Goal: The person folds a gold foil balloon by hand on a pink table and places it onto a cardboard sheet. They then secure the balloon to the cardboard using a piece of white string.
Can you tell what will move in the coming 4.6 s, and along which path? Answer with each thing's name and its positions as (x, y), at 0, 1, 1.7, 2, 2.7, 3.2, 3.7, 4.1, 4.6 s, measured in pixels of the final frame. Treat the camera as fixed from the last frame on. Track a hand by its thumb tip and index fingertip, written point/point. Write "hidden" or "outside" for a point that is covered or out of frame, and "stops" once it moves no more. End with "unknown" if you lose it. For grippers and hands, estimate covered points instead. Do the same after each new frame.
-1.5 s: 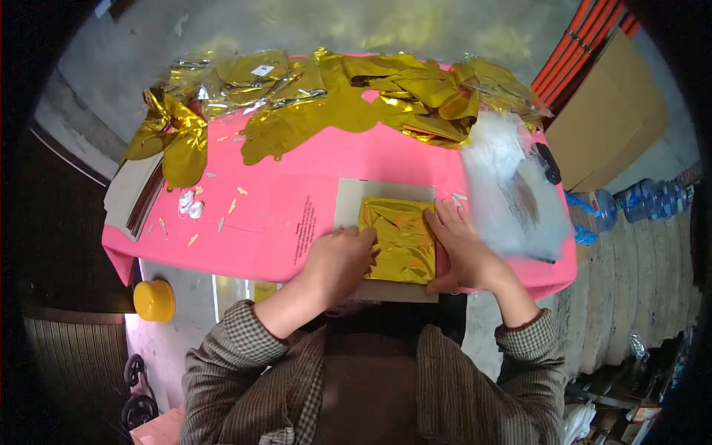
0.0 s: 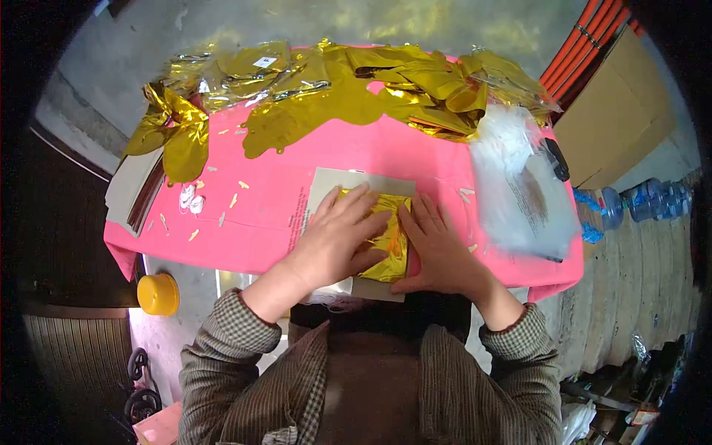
left hand: (377, 252)/(387, 212) (382, 263)/(394, 224) (382, 263)/(395, 224) (385, 264)/(398, 225) (384, 265)/(393, 221) (369, 254)/(370, 217) (366, 237)/(353, 214) (367, 239)/(354, 215) (356, 235)/(344, 225)

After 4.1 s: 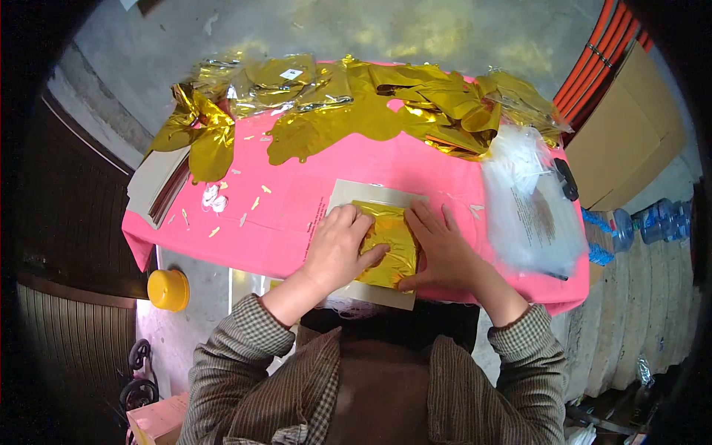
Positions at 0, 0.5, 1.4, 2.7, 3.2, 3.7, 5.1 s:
folded gold foil balloon: (385, 245) (385, 244) (381, 244) (354, 234) (329, 225) (328, 224) (331, 219)
cardboard backing sheet: (374, 244) (374, 243) (372, 242) (344, 233) (325, 227) (325, 225) (328, 216)
left hand: (380, 247)/(369, 224) (370, 243)/(359, 233) (372, 240)/(363, 238) (358, 240)/(353, 235) (354, 237)/(351, 230) (356, 238)/(353, 235) (344, 251)/(337, 235)
right hand: (402, 286)/(410, 209) (406, 289)/(411, 212) (405, 290)/(411, 213) (378, 283)/(388, 207) (359, 275)/(371, 200) (360, 276)/(373, 199) (386, 241)/(383, 212)

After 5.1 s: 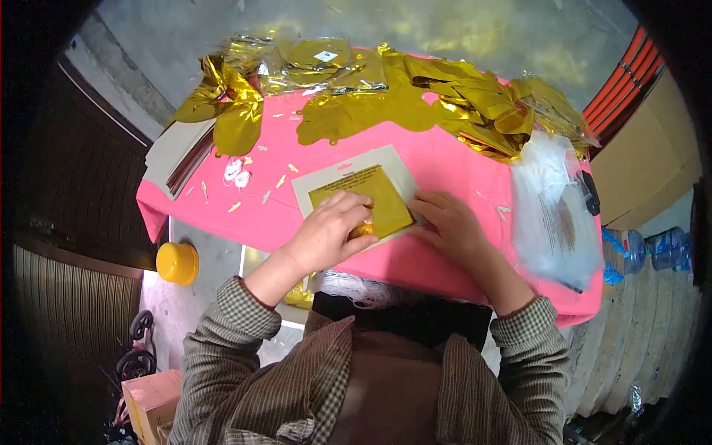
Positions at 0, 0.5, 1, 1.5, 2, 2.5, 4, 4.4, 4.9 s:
left hand: (370, 238)/(366, 222) (366, 245)/(370, 222) (379, 276)/(383, 250) (378, 281)/(383, 250) (364, 243)/(359, 215) (359, 243)/(361, 222) (355, 243)/(353, 214) (342, 251)/(346, 219) (324, 243)/(338, 223)
right hand: (413, 232)/(414, 203) (414, 232)/(413, 206) (413, 231)/(412, 207) (412, 231)/(413, 207) (416, 233)/(419, 209) (413, 229)/(417, 209) (405, 245)/(404, 220) (410, 234)/(408, 217) (407, 232)/(409, 221)

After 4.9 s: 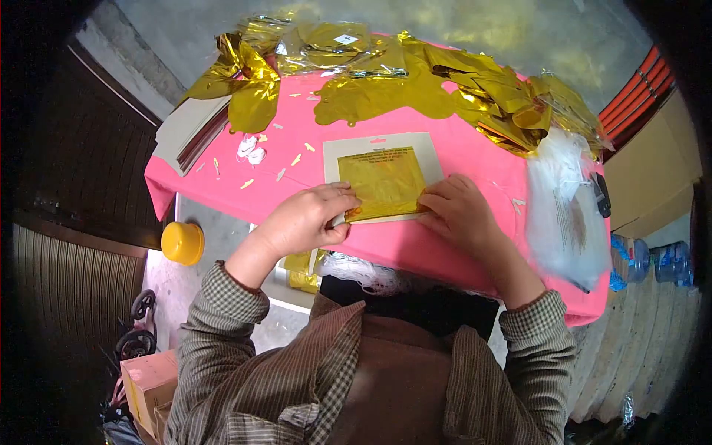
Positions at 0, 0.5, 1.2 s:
left hand: (339, 223)/(354, 203) (342, 219)/(354, 199) (390, 264)/(396, 231)

